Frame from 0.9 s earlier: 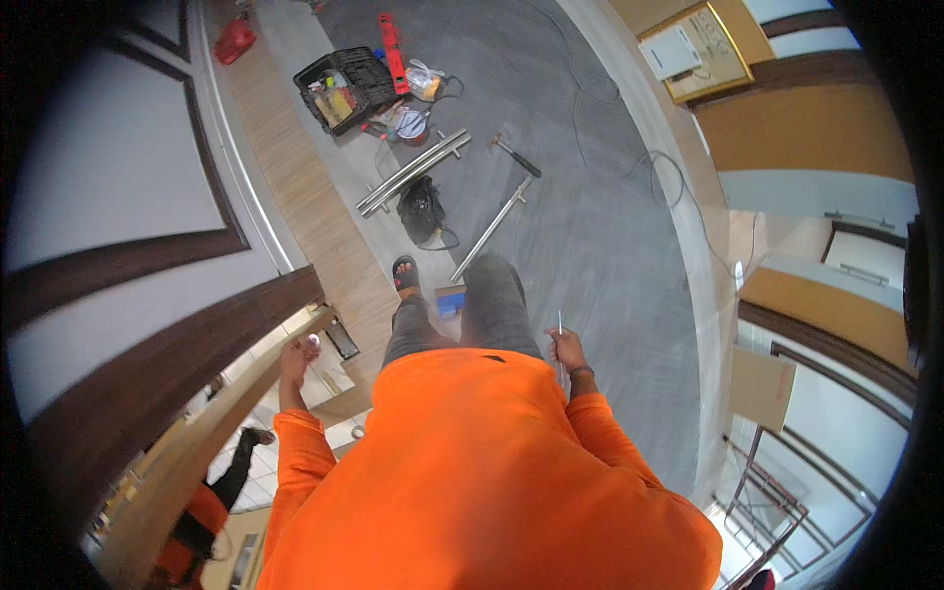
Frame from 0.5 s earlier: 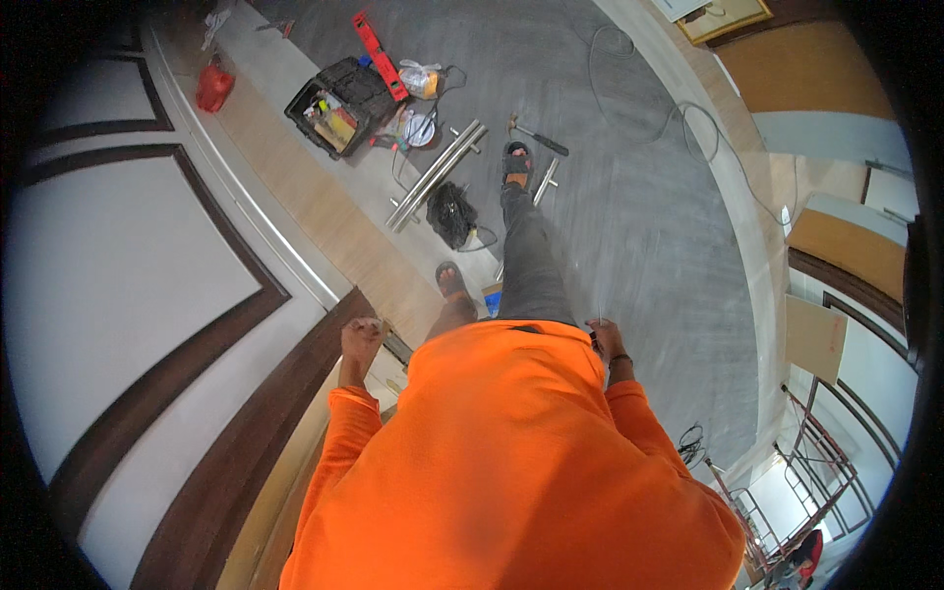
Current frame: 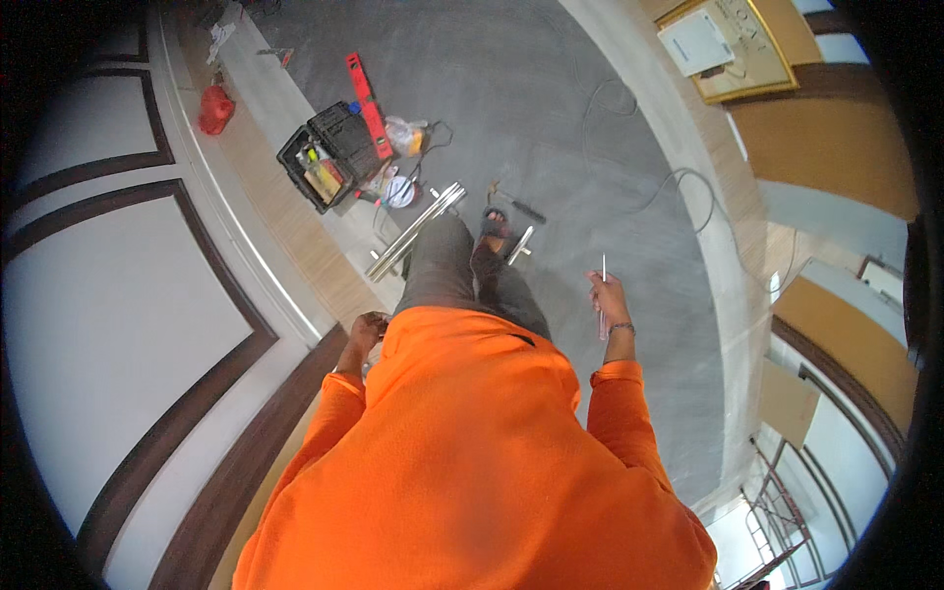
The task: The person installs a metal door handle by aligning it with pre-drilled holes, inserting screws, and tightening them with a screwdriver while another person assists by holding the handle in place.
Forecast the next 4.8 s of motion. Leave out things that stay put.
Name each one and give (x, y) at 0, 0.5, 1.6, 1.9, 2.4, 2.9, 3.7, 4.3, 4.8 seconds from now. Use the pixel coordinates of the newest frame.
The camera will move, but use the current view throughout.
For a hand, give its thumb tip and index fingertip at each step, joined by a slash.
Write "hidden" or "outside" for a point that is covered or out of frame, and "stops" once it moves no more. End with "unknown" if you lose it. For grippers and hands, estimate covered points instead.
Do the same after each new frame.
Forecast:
red spirit level: (369, 106) (369, 106) (369, 106) (369, 106) (369, 106) (369, 106) (361, 81) (359, 88) (355, 93)
red-handled screwdriver: (603, 299) (618, 221) outside outside (426, 5) (437, 123) hidden hidden hidden
small shiny metal fitting: hidden hidden hidden hidden hidden (403, 145) (393, 123) stops
left hand: (382, 326)/(389, 320) (410, 248)/(422, 252) (534, 105)/(537, 103) (551, 74)/(558, 81) (493, 61)/(504, 59) (405, 146)/(407, 142) (390, 118)/(395, 123) (402, 117)/(399, 120) (397, 121)/(394, 124)
right hand: (590, 275)/(587, 278) (598, 212)/(600, 216) outside outside (433, 9)/(439, 6) (421, 114)/(421, 125) (369, 83)/(363, 95) (369, 92)/(365, 100) (345, 127)/(340, 126)

